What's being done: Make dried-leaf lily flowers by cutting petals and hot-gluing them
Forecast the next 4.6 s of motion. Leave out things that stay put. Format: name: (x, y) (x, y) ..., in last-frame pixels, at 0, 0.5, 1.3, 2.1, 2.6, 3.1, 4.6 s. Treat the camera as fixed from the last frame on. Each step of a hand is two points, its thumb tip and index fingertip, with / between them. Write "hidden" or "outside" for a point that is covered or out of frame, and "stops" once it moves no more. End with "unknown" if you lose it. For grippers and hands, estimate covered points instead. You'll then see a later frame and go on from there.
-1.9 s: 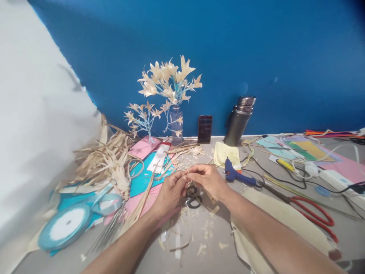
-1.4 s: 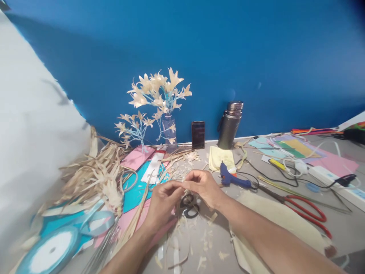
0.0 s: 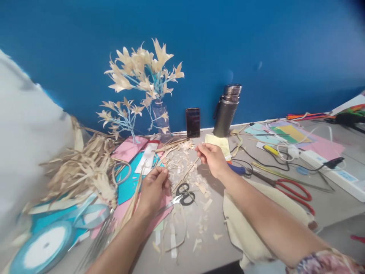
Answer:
left hand: (170, 169)/(167, 176) (171, 170)/(167, 177) (172, 171)/(168, 177) (173, 173)/(169, 178) (180, 179)/(176, 183) (179, 179)/(176, 183) (174, 179)/(175, 182)
right hand: (197, 144)/(196, 152) (185, 181)/(196, 184) (192, 186)/(193, 187) (188, 172)/(189, 175) (224, 116)/(225, 128) (213, 122)/(217, 127) (182, 168)/(183, 166)

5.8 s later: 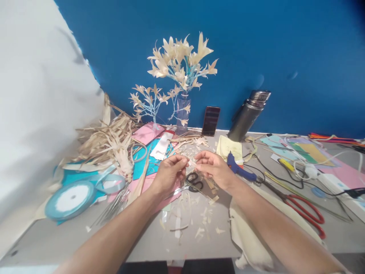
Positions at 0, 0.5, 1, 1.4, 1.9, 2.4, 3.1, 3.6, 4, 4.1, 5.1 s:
blue hot glue gun: (237, 168) (237, 168) (237, 168) (237, 168) (237, 168) (237, 168) (237, 168) (239, 165) (270, 154) (279, 152) (266, 147)
small dried-leaf petal: (191, 162) (195, 165) (196, 166) (197, 163) (196, 165) (195, 164) (195, 156) hidden hidden hidden (222, 135)
left hand: (191, 160)/(187, 163) (193, 167)/(194, 169) (195, 169)/(193, 171) (195, 168)/(191, 170) (197, 169)/(194, 171) (194, 163)/(191, 171) (197, 155)/(190, 160) (223, 141)/(222, 144) (222, 142)/(220, 145) unknown
right hand: (195, 166)/(196, 161) (199, 166)/(199, 161) (199, 167)/(199, 163) (202, 159)/(200, 157) (197, 163)/(200, 168) (196, 163)/(200, 168) (240, 160)/(242, 155) (239, 174)/(239, 167) (257, 152)/(256, 159) (266, 147)/(260, 154) (263, 147)/(247, 153)

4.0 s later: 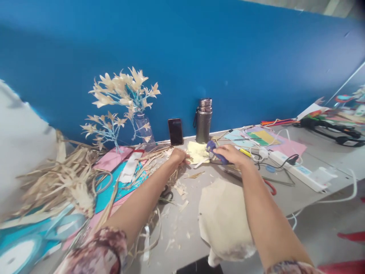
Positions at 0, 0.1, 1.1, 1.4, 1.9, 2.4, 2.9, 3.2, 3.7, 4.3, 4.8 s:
blue hot glue gun: (216, 151) (220, 147) (200, 148) stops
right hand: (212, 151)/(214, 157) (218, 145)/(216, 151) (205, 147)/(199, 155) (204, 147)/(200, 156) (205, 147)/(201, 156) (203, 148)/(201, 157) (202, 149)/(200, 158) (202, 149)/(201, 158) stops

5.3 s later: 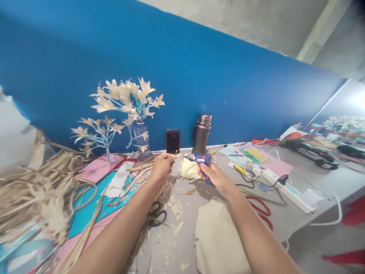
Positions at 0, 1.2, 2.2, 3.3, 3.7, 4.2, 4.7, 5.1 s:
small dried-leaf petal: (178, 155) (178, 166) stops
left hand: (177, 157)/(174, 160) (180, 166)/(175, 169) (180, 165)/(177, 167) (180, 165)/(177, 168) (179, 165)/(177, 168) (179, 167)/(177, 169) (179, 167)/(177, 169) (182, 166)/(178, 169)

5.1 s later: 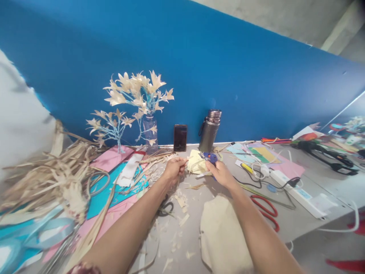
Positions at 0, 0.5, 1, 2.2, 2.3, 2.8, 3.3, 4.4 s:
blue hot glue gun: (210, 159) (223, 159) (213, 156) (194, 172) (192, 174) (193, 176) (195, 175) (210, 169)
small dried-leaf petal: (187, 160) (182, 155) (199, 164) (200, 192) (198, 195) (198, 199) (199, 198) hidden
left hand: (189, 161)/(185, 164) (184, 158)/(179, 161) (195, 162)/(191, 162) (197, 190)/(193, 195) (196, 193)/(192, 198) (194, 197)/(191, 201) (196, 195)/(192, 201) (187, 196)/(190, 201)
right hand: (206, 162)/(208, 171) (218, 170)/(214, 161) (208, 160)/(206, 157) (194, 181)/(187, 175) (193, 183)/(186, 178) (196, 179)/(191, 171) (197, 189)/(190, 178) (208, 171)/(208, 171)

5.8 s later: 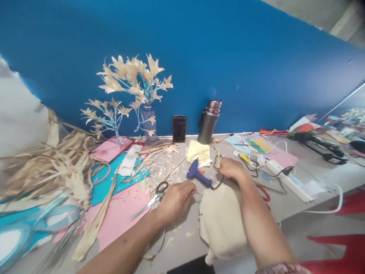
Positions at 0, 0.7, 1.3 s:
left hand: (193, 192)/(194, 197) (190, 186)/(193, 191) (164, 157)/(162, 165)
right hand: (220, 172)/(222, 176) (213, 157)/(218, 163) (222, 202)/(225, 204)

